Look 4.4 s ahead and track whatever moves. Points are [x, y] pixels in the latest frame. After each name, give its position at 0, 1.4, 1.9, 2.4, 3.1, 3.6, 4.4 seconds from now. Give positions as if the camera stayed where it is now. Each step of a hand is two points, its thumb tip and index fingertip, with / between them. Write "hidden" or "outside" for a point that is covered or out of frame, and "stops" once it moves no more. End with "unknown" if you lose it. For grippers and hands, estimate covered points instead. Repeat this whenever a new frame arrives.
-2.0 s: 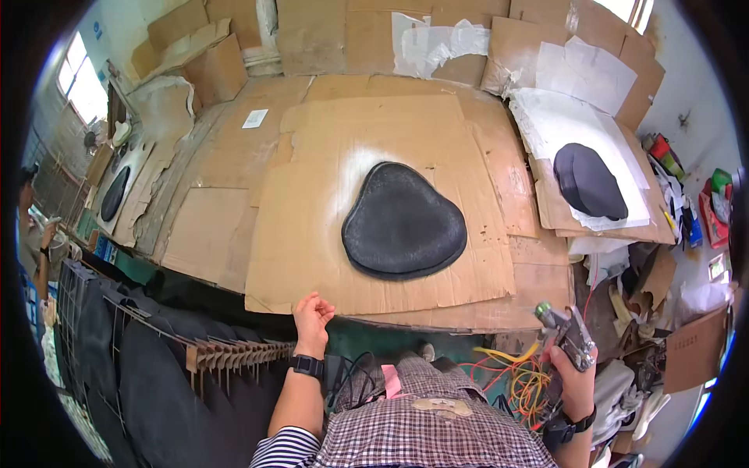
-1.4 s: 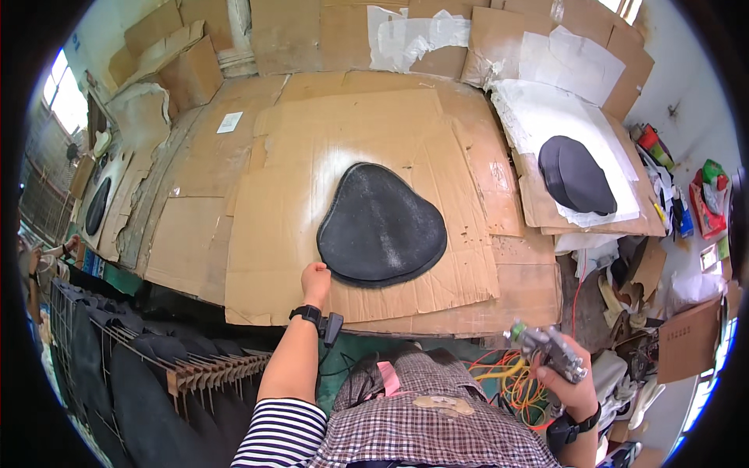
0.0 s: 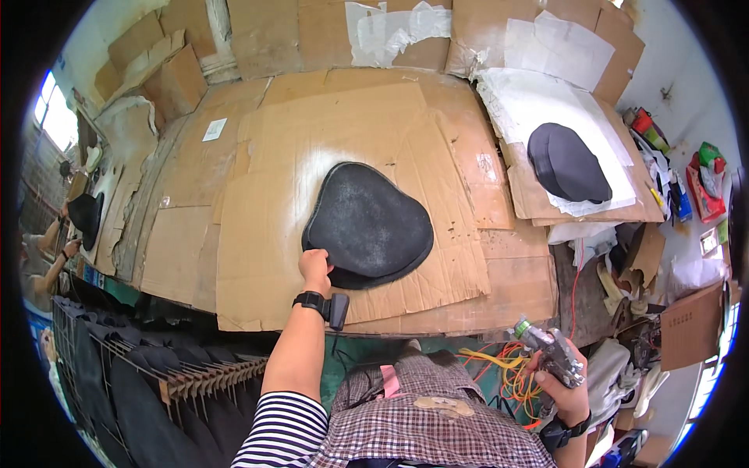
metal spray gun: [554, 351] [563, 359] [530, 347] [547, 383] [542, 331] [558, 354] [547, 363]
black saddle-shaped fabric piece: [367, 222] [202, 246] [186, 269] [183, 285] [189, 300] [207, 298] [217, 305]
left hand: [324, 255]/[323, 253] [131, 228]/[127, 216] [135, 267]/[128, 246] [139, 279]/[134, 259] [150, 289]/[143, 275] [155, 279]/[152, 262] [163, 281]/[161, 264]
right hand: [535, 375]/[543, 336] [545, 379]/[553, 344] [508, 368]/[517, 333] [527, 403]/[540, 362] [519, 352]/[530, 317] [537, 377]/[546, 337] [529, 389]/[537, 349]

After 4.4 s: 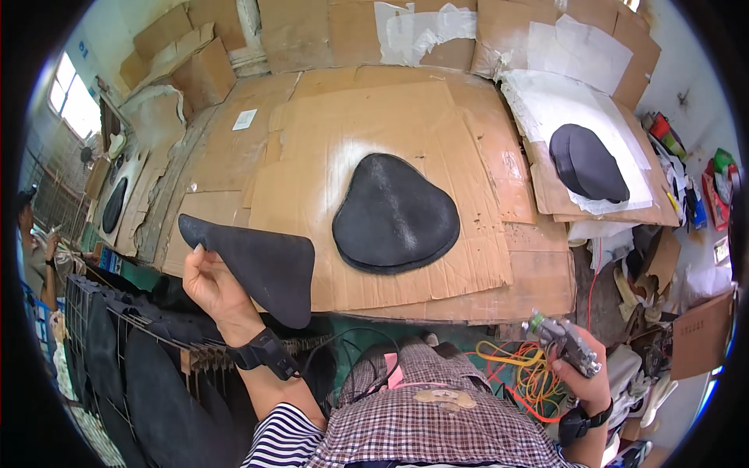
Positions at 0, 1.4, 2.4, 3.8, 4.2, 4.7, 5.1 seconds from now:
metal spray gun: [568, 343] [513, 280] [490, 274] [481, 278] [484, 278] [477, 282] [476, 285]
black saddle-shaped fabric piece: [260, 264] [270, 325] [319, 370] [313, 308] [315, 304] [305, 314] [302, 338]
left hand: [198, 249]/[198, 232] [212, 328]/[170, 290] [258, 380]/[221, 349] [253, 307]/[230, 269] [253, 307]/[228, 269] [236, 320]/[217, 288] [228, 355]/[223, 339]
right hand: [551, 368]/[558, 329] [509, 294]/[503, 279] [494, 286]/[491, 274] [485, 288]/[483, 277] [481, 284]/[480, 272] [471, 284]/[471, 277] [480, 298]/[483, 284]

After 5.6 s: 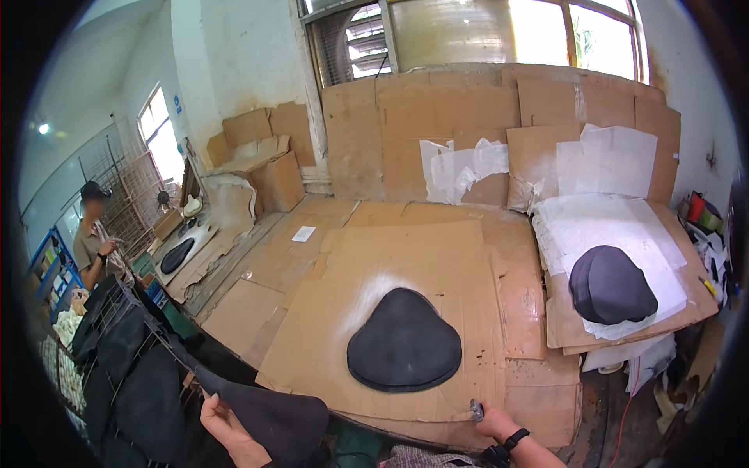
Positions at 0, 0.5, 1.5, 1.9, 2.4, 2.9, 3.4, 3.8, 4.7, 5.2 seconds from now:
metal spray gun: [477, 411] [484, 409] [484, 405] [485, 404] [483, 406] [479, 409] [478, 409] [477, 409] [481, 406] [432, 428]
black saddle-shaped fabric piece: [273, 419] [269, 404] [278, 405] [290, 404] [294, 403] [283, 411] [277, 416] [284, 415] [292, 414] [235, 430]
left hand: [218, 402]/[210, 380] [209, 393]/[194, 363] [218, 398]/[200, 366] [223, 400]/[206, 367] [220, 403]/[202, 371] [217, 409]/[198, 377] [213, 413]/[194, 380] [217, 415]/[198, 383] [213, 420]/[190, 377] [145, 431]/[118, 385]
right hand: [478, 424]/[484, 411] [480, 410]/[482, 403] [485, 412]/[489, 404] [487, 412]/[488, 405] [488, 412]/[487, 404] [481, 416]/[484, 406] [480, 421]/[485, 404] [479, 420]/[484, 406] [482, 418]/[483, 405] [437, 443]/[426, 428]

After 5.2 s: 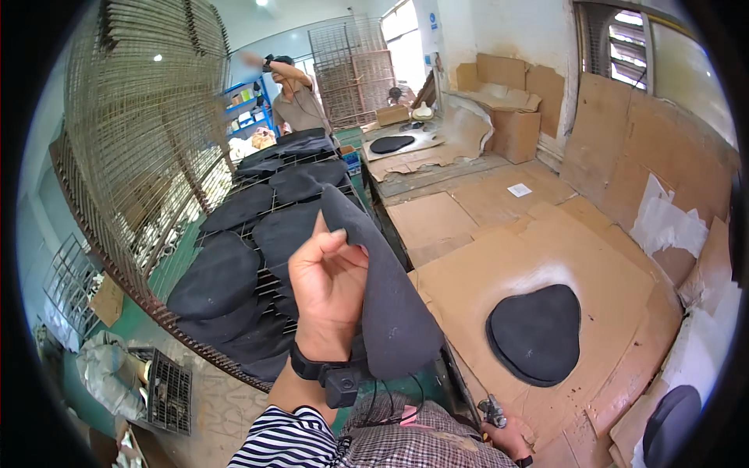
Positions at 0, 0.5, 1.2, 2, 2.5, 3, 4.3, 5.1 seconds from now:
metal spray gun: [494, 413] [476, 404] [458, 392] [448, 376] [524, 427] [539, 455] [462, 370] [471, 376]
black saddle-shaped fabric piece: [390, 292] [265, 232] [220, 201] [234, 201] stops
black saddle-shaped fabric piece: [537, 333] [537, 333] [537, 333] [537, 333] [537, 333] [540, 331] [249, 177] [221, 260]
left hand: [336, 239]/[339, 194] [124, 209]/[134, 173] [167, 153]/[169, 147] [185, 206]/[186, 213] [472, 312]/[472, 311] [495, 325]/[494, 325] [194, 199]/[202, 192] [173, 298]/[164, 298]
right hand: [484, 427]/[490, 409] [468, 417]/[471, 402] [448, 405]/[454, 390] [435, 386]/[441, 370] [507, 438]/[520, 419] [524, 460]/[540, 448] [458, 385]/[457, 366] [461, 388]/[463, 370]

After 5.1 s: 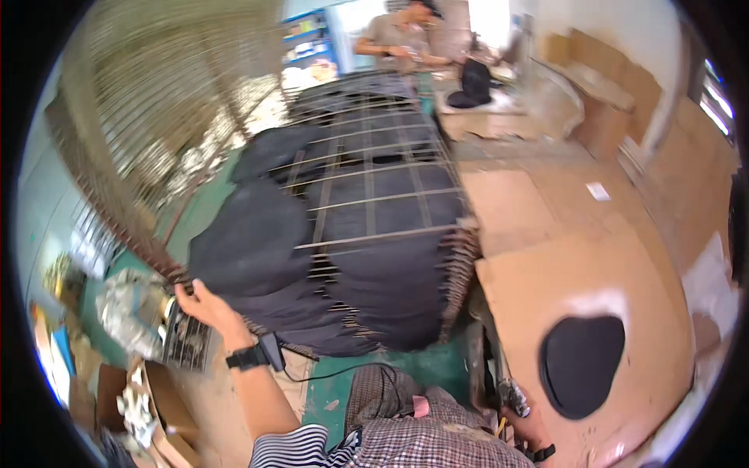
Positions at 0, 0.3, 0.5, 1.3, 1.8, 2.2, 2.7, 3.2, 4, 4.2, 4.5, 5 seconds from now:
metal spray gun: [515, 399] [576, 439] outside outside outside outside outside outside outside outside outside outside
left hand: [195, 282]/[184, 279] [363, 238]/[345, 211] [482, 253]/[477, 225] [525, 294]/[533, 277] [525, 296]/[531, 278] [518, 294]/[523, 277] [518, 308]/[522, 298] [523, 327]/[525, 326] [540, 330]/[542, 325] [543, 329]/[543, 328] [549, 331]/[549, 329] [560, 337]/[562, 325]
right hand: [503, 410]/[509, 390] [560, 445]/[573, 427] outside outside outside outside outside outside outside outside outside outside

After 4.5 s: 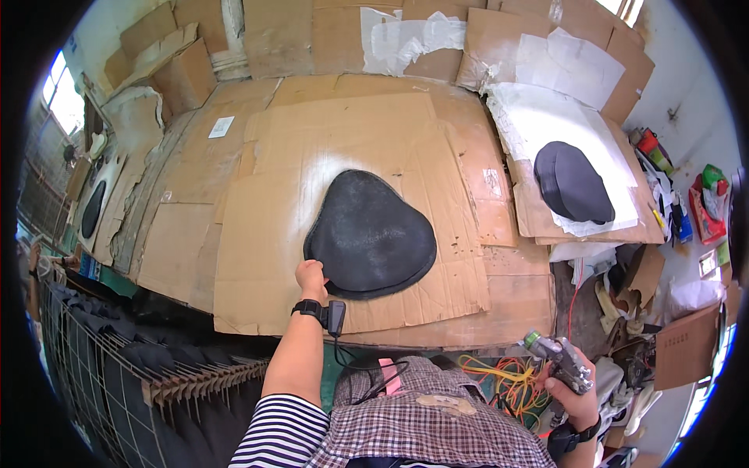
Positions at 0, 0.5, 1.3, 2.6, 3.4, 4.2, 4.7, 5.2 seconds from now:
metal spray gun: [563, 362] [563, 346] [536, 345] [560, 376] [545, 366] [542, 399] [540, 422] [532, 343]
black saddle-shaped fabric piece: [370, 233] [372, 229] [391, 138] [185, 317] [177, 361] [196, 362] [205, 365] [156, 374]
left hand: [320, 263]/[319, 260] [332, 257]/[320, 246] [343, 81]/[336, 71] [134, 290]/[134, 274] [136, 308]/[133, 308] [149, 300]/[151, 287] [158, 301]/[159, 289] [128, 291]/[123, 281]
right hand: [541, 388]/[549, 349] [549, 367]/[554, 334] [526, 366]/[527, 331] [540, 393]/[551, 357] [522, 387]/[534, 351] [520, 423]/[531, 383] [521, 444]/[534, 404] [521, 360]/[523, 328]

